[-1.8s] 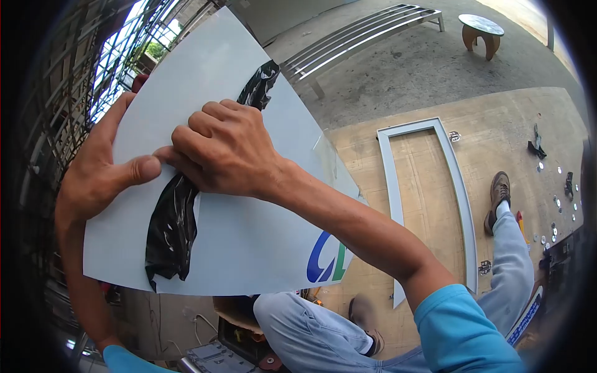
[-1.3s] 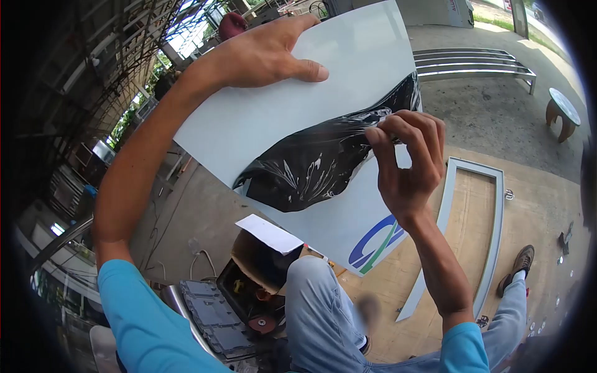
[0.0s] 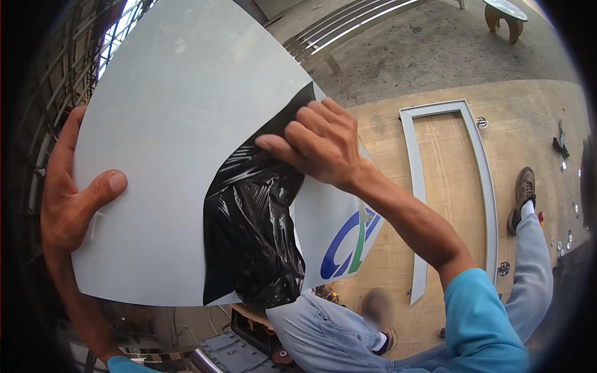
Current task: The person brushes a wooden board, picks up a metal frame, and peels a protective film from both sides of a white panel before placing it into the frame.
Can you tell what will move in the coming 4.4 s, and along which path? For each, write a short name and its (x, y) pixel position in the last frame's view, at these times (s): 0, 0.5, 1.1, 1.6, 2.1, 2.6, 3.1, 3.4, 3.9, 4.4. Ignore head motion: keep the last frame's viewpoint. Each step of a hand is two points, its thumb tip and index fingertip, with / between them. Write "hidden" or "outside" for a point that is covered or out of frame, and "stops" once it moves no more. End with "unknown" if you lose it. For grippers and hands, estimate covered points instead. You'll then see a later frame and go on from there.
white panel: (205, 159) (171, 219) (191, 211) (214, 201) (241, 171) (239, 178) (199, 228) (214, 221) (249, 170) (236, 179)
black-backed protective film with logo: (261, 210) (239, 256) (261, 199) (320, 199) (315, 213) (312, 232) (308, 215) (345, 208) (349, 225) (335, 241)
left hand: (123, 181)/(110, 114) (122, 180)/(113, 110) (148, 171)/(122, 123) (127, 177)/(113, 107) (121, 179)/(107, 108) (123, 165)/(114, 107) (135, 175)/(111, 100) (126, 177)/(109, 116) (116, 179)/(97, 106) (79, 187)/(58, 129)
right hand: (261, 154)/(303, 151) (337, 225)/(337, 192) (192, 279)/(198, 270) (281, 270)/(311, 267) (277, 181)/(303, 157) (332, 214)/(347, 209) (231, 283)/(239, 273) (289, 274)/(314, 273) (322, 199)/(338, 168) (327, 227)/(350, 221)

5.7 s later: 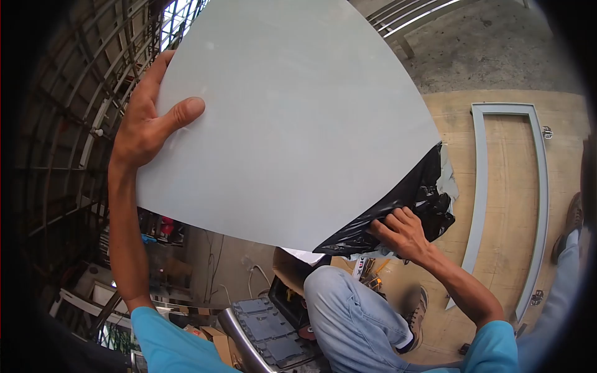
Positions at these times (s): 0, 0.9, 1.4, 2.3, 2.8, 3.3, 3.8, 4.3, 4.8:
white panel: (289, 140) (289, 155) (315, 205) (334, 171) (305, 176) (325, 200) (328, 166) (339, 185) (323, 198)
black-backed protective film with logo: (406, 205) (403, 210) (414, 194) (406, 211) (411, 203) (421, 206) (419, 212) (403, 243) (428, 241)
left hand: (202, 103)/(189, 56) (206, 237)/(206, 206) (262, 242)/(247, 232) (259, 242)/(248, 228) (275, 225)/(260, 212) (268, 234)/(251, 218) (272, 228)/(244, 218) (261, 245)/(246, 227) (274, 224)/(266, 214)
right hand: (373, 234)/(379, 228) (334, 259)/(328, 248) (393, 244)/(395, 240) (401, 177)/(418, 183) (365, 249)/(374, 232) (372, 245)/(389, 243) (424, 173)/(433, 175) (414, 223)/(419, 232) (473, 206)/(473, 216)

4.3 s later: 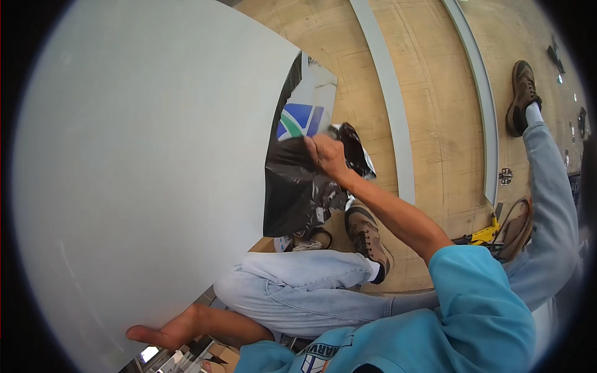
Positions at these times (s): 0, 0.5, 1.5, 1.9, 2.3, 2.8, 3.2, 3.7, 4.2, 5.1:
white panel: (163, 168) (136, 219) (164, 26) (280, 82) (315, 119) (317, 122) (325, 149) (323, 152) (340, 158) (331, 160)
black-backed protective film with logo: (303, 177) (337, 160) (385, 286) (407, 235) (397, 214) (391, 206) (376, 214) (384, 213) (393, 213) (381, 227)
left hand: (124, 333)/(108, 305) (119, 289)/(112, 272) unknown
right hand: (307, 145)/(320, 152) (386, 93)/(390, 108) (265, 337)/(252, 244) (309, 217)/(305, 195) (321, 172)/(317, 163) (310, 157)/(323, 170) (349, 199)/(364, 203) (371, 152)/(382, 151) (356, 150)/(362, 153) (356, 236)/(364, 232)

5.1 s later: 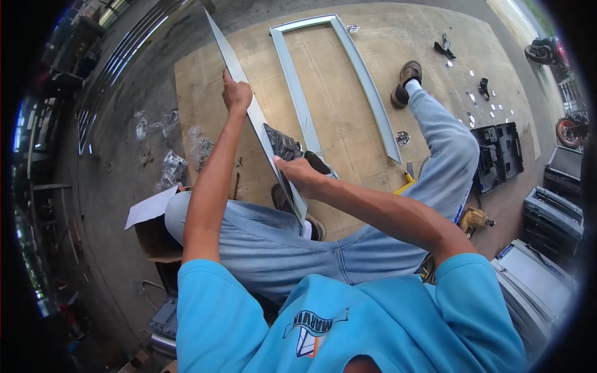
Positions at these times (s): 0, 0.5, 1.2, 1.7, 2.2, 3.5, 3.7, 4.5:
white panel: (256, 121) (270, 132) (247, 121) (248, 115) (254, 120) (244, 127) (236, 122) (256, 109)
black-backed protective film with logo: (294, 157) (294, 154) (292, 166) (293, 168) (300, 173) (297, 135) (291, 136) (326, 131)
left hand: (240, 82)/(224, 67) (252, 83)/(231, 67) (227, 93)/(214, 78) (233, 90)/(217, 77) (235, 87)/(221, 73) (255, 220)/(260, 232) (253, 221)/(256, 232) (274, 182)/(274, 177)
right hand: (275, 157)/(284, 171) (297, 158)/(303, 160) (302, 134)/(308, 142) (267, 123)/(274, 134) (282, 130)/(290, 139) (295, 147)/(302, 151) (301, 135)/(310, 145) (285, 110)/(291, 117)

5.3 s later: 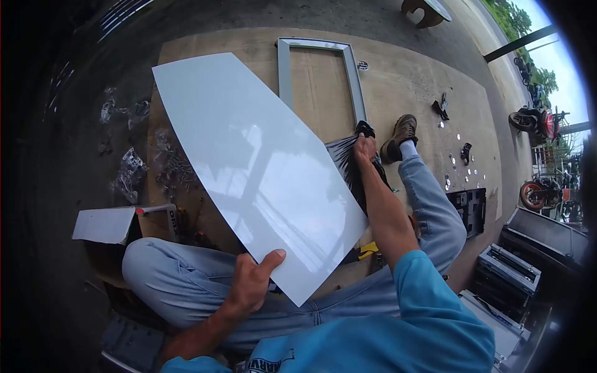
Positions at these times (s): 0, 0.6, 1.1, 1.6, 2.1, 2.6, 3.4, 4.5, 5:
white panel: (261, 168) (295, 178) (309, 184) (279, 185) (278, 188) (273, 186) (267, 185) (219, 57) outside
black-backed protective film with logo: (354, 160) (403, 148) (444, 147) (447, 159) (451, 165) (435, 162) stops
black-backed protective film with logo: hidden hidden hidden hidden hidden hidden hidden (198, 58) outside
left hand: (281, 255)/(283, 248) (296, 252)/(296, 240) (288, 259)/(291, 247) (236, 257)/(247, 251) (230, 255)/(243, 253) (231, 254)/(244, 252) (238, 256)/(246, 255) unknown
right hand: (363, 134)/(366, 143) (430, 135)/(433, 136) (480, 142)/(481, 141) (445, 190)/(444, 179) (509, 161)/(512, 159) (372, 175)/(366, 168) (330, 157)/(326, 159) (299, 73)/(303, 51) (318, 35)/(323, 19)

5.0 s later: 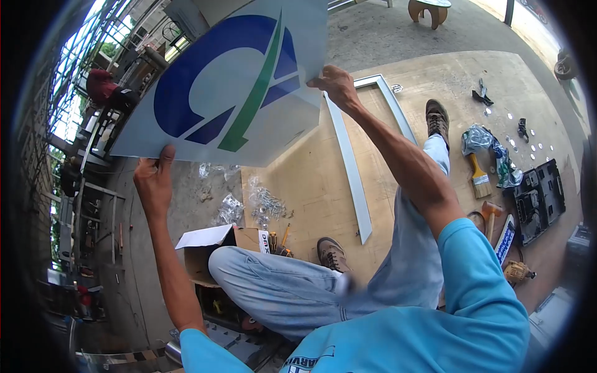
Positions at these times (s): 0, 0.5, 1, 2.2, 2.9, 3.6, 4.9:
white panel: (243, 93) (203, 96) (170, 112) (149, 115) (152, 118) (163, 102) (179, 97)
black-backed protective film with logo: (243, 93) (207, 94) (171, 111) (141, 115) (136, 122) (160, 104) (170, 96)
left hand: (171, 146)/(170, 152) (120, 148)/(133, 133) (144, 113)/(157, 109) (117, 118)/(124, 104) (119, 115)/(119, 104) (119, 115)/(100, 114) (133, 115)/(128, 102)
right hand: (308, 87)/(310, 75) (294, 72)/(292, 59) (96, 82)/(94, 82) (96, 110)/(95, 104) (95, 102)/(98, 92) (131, 81)/(131, 86) (156, 67)/(141, 50)

